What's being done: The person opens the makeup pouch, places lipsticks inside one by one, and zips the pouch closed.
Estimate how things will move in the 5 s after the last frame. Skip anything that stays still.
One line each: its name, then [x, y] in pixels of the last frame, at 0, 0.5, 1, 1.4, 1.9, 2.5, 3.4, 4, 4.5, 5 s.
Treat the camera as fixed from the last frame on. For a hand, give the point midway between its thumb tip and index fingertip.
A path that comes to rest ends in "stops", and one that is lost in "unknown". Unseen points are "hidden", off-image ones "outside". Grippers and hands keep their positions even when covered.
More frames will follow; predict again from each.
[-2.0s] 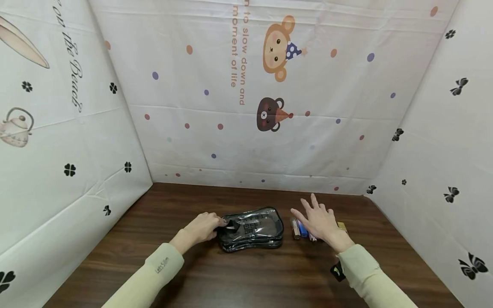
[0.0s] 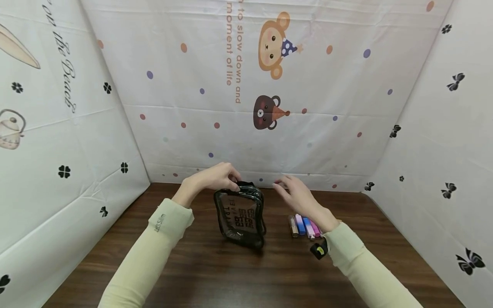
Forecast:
right hand: [275, 187] [244, 196] [245, 193] [245, 193] [245, 192] [243, 193] [248, 187] [256, 186] [260, 186] [266, 186]

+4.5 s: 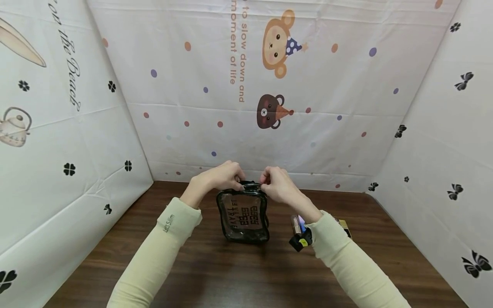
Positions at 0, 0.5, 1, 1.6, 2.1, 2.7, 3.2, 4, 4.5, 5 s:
clear makeup pouch with black trim: [243, 213] [242, 213] [242, 213] [241, 213] [243, 215] [263, 213] [254, 223] stops
left hand: [242, 190] [240, 190] [242, 189] [246, 184] [253, 189] [242, 192] [227, 211] [221, 217] stops
right hand: [263, 185] [270, 185] [267, 193] [265, 195] [264, 197] [257, 190] [242, 205] [231, 213] [236, 212] [239, 212]

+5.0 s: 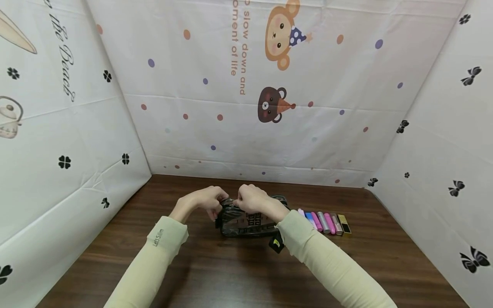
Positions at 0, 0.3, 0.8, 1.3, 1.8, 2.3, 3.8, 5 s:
right hand: [240, 207] [240, 207] [243, 206] [244, 206] [247, 208] [248, 207] [256, 205] [261, 205]

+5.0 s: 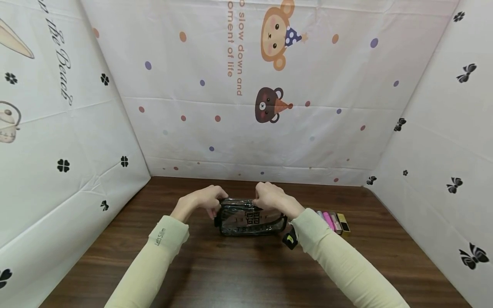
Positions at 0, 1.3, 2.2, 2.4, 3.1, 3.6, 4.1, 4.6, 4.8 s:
right hand: [259, 204] [272, 201] [278, 200] [278, 200] [286, 197] [291, 200] [291, 206] stops

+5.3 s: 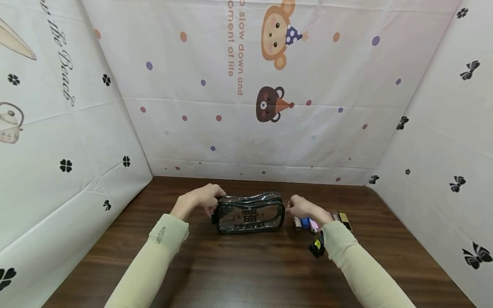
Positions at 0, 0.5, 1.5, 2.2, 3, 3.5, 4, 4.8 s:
metallic rose-gold lipstick: [297, 222] [297, 222] [290, 217] [290, 199] [279, 187] [262, 188] [248, 196] [239, 206]
left hand: [218, 207] [227, 194] [239, 204] stops
right hand: [292, 214] [295, 215] [299, 224] [300, 209] [289, 197] [274, 197] [258, 203] [245, 210]

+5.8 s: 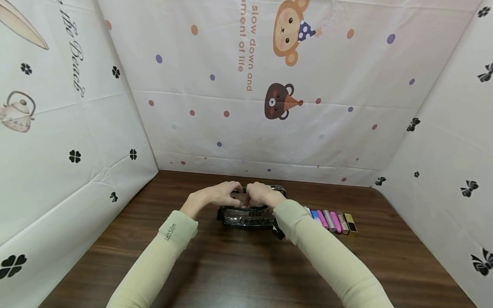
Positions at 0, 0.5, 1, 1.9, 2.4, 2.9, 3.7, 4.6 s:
pink and blue gradient lipstick: [307, 210] [307, 210] [308, 213] [310, 217] [304, 218] [303, 216] [300, 200] [294, 189]
right hand: [249, 208] [247, 207] [251, 206] [309, 217] [308, 219] [307, 218] [306, 204] [299, 192]

